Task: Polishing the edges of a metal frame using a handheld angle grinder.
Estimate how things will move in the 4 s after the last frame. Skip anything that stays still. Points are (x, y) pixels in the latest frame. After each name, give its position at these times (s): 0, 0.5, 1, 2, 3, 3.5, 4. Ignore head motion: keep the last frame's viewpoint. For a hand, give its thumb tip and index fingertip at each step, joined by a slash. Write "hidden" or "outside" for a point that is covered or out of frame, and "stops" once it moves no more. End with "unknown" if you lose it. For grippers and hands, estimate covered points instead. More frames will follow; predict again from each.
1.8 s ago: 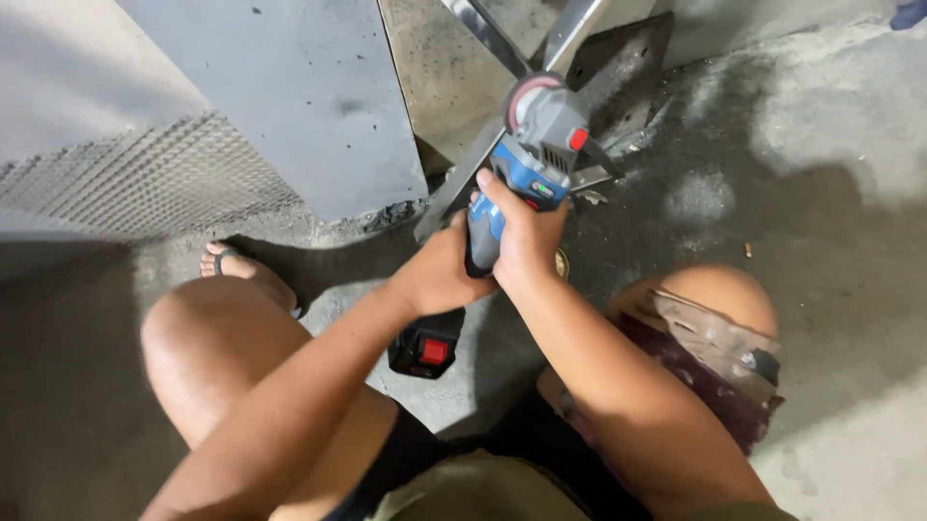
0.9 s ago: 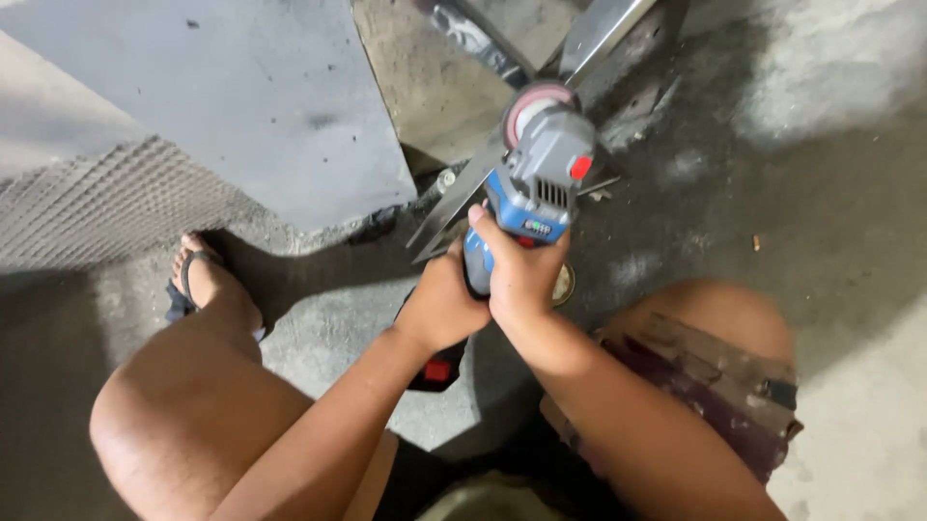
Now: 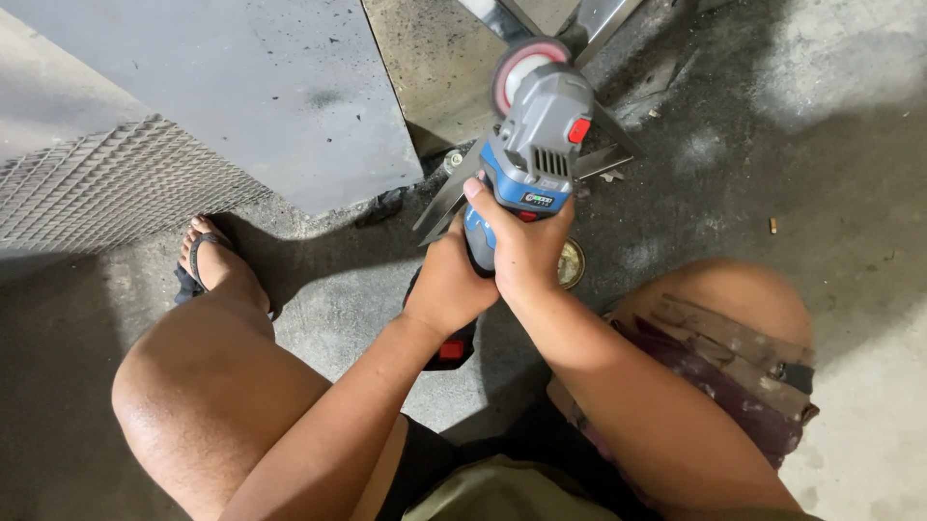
left hand: (510, 281)/(476, 227) (507, 276)/(468, 222) (504, 276)/(466, 218) (508, 281)/(471, 221) (512, 269)/(474, 210) (513, 260)/(475, 209) (511, 261)/(468, 205)
right hand: (465, 182)/(519, 161) (481, 181)/(523, 164) (464, 183)/(508, 157) (481, 183)/(532, 168) (482, 169)/(534, 148) (462, 171)/(522, 137) (461, 168)/(527, 138)

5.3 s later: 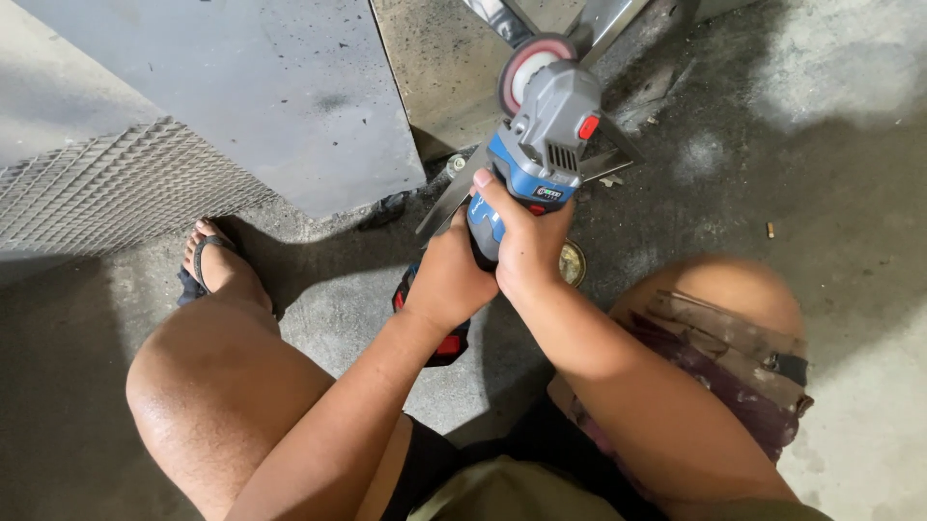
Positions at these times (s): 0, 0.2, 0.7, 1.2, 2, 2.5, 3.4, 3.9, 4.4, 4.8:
blue and gray cordless angle grinder: (516, 194) (517, 195) (515, 193) (520, 192) (517, 193) (516, 189) (428, 289) (399, 331) (408, 332) (420, 329)
left hand: (509, 265)/(469, 210) (507, 266)/(467, 210) (506, 262)/(467, 210) (500, 267)/(470, 213) (499, 268)/(467, 212) (507, 263)/(472, 216) (480, 349)/(472, 358) (453, 387)/(445, 390) stops
right hand: (470, 172)/(516, 146) (483, 169)/(528, 152) (478, 172)/(520, 149) (484, 167)/(524, 148) (479, 167)/(518, 153) (476, 166)/(518, 145) (490, 292)/(504, 249) (568, 322)/(560, 279) (568, 310)/(552, 272) (556, 305)/(559, 267)

